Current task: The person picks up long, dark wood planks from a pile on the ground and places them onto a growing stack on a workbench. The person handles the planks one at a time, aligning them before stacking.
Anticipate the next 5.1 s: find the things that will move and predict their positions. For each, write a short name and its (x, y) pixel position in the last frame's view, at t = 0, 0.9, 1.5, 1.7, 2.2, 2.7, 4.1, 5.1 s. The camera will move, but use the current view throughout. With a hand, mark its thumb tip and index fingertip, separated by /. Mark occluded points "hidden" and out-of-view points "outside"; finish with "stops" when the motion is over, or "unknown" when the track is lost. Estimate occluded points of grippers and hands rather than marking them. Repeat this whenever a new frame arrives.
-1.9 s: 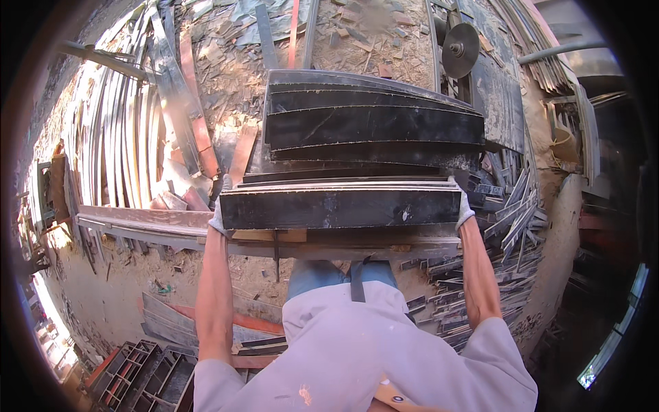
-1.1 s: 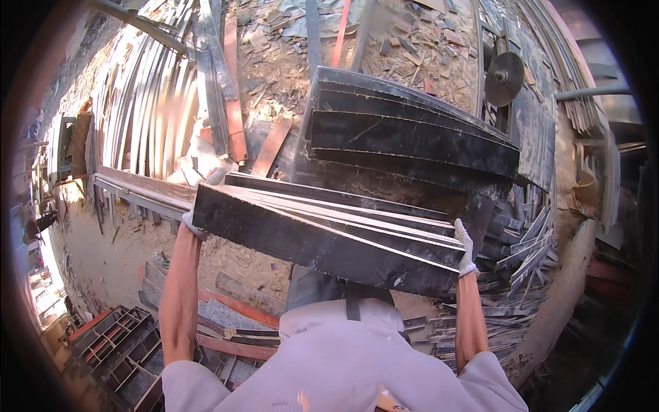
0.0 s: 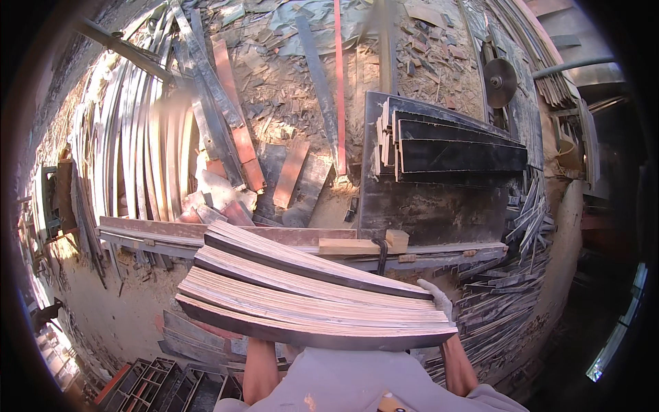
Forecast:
bundle of dark wood planks: (314, 294) (262, 244) (257, 169) (274, 166) (296, 127) (324, 97) (324, 97) hidden
long dark wood plank: (465, 157) (465, 157) (465, 157) (465, 157) (465, 157) (465, 157) (459, 151) (536, 185)
right hand: (429, 289)/(420, 282) (323, 239)/(318, 241) (292, 187)/(295, 200) (299, 165)/(297, 188) (311, 127)/(327, 134) (336, 238)/(341, 228) (498, 170)/(502, 130) (534, 253)/(529, 220)

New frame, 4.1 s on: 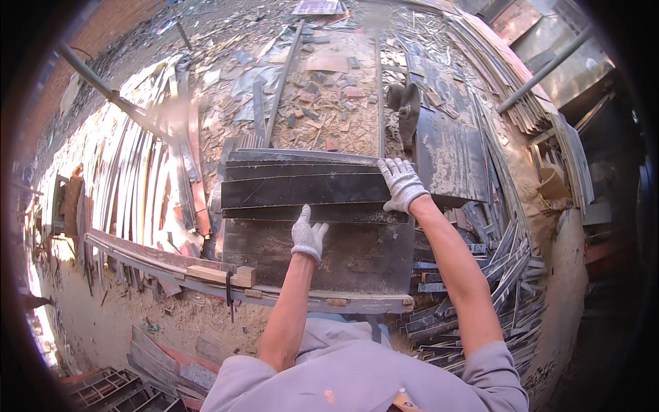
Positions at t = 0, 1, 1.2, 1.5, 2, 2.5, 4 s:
long dark wood plank: (307, 191) (415, 214) (442, 216) (460, 224) (465, 214) (454, 207) (446, 189)
left hand: (304, 203)/(304, 215) (416, 210)/(413, 205) (443, 222)/(435, 205) (458, 236)/(455, 215) (464, 231)/(464, 212) (429, 178)/(418, 188) (421, 161)/(418, 172)
right hand: (384, 207)/(382, 159) (448, 307)/(448, 265) (452, 316)/(457, 285) (449, 325)/(461, 296) (452, 319)/(466, 289) (461, 279)/(474, 264) (456, 261)/(470, 245)

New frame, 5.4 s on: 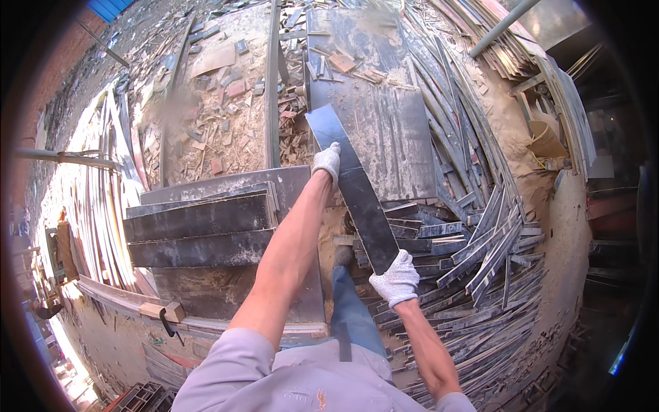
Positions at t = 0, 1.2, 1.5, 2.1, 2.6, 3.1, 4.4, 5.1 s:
long dark wood plank: (355, 187) (349, 180) (346, 182) (424, 230) (364, 215) (361, 205) (357, 192) (348, 188)
left hand: (337, 140)/(332, 151) (329, 127)/(324, 136) (338, 143)/(333, 144) (436, 242)/(452, 205) (378, 253)/(405, 246) (342, 173)/(324, 175) (341, 153)/(333, 165) (334, 148)/(328, 157)
right hand: (377, 275)/(402, 253) (348, 267)/(378, 250) (344, 281)/(372, 258) (435, 308)/(478, 268) (393, 299)/(418, 275) (386, 290)/(411, 268) (378, 281)/(402, 261) (362, 278)/(390, 262)

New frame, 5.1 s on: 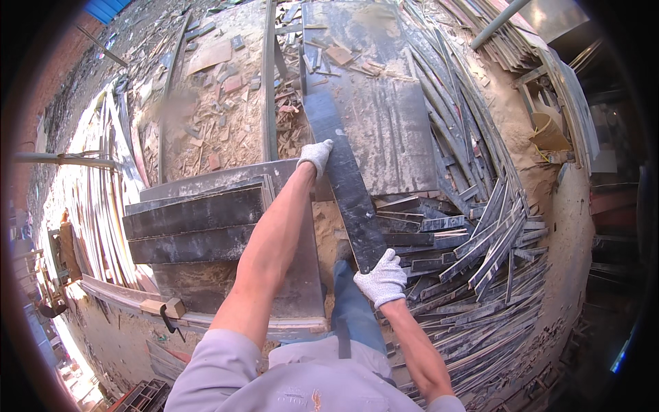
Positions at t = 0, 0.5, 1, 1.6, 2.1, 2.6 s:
long dark wood plank: (346, 180) (354, 195) (261, 290) (218, 273) stops
long dark wood plank: (200, 246) (200, 246) (200, 246) (199, 245) (188, 286) (293, 281)
left hand: (331, 140)/(326, 149) (345, 179)/(332, 183) (239, 283)/(244, 283) (207, 234)/(221, 235) (246, 280)/(231, 272) (292, 220)/(294, 218)
right hand: (361, 272)/(389, 255) (376, 297)/(397, 275) (344, 306)/(336, 280) (278, 235)/(299, 214) (308, 333)/(308, 275) (360, 356)/(377, 316)

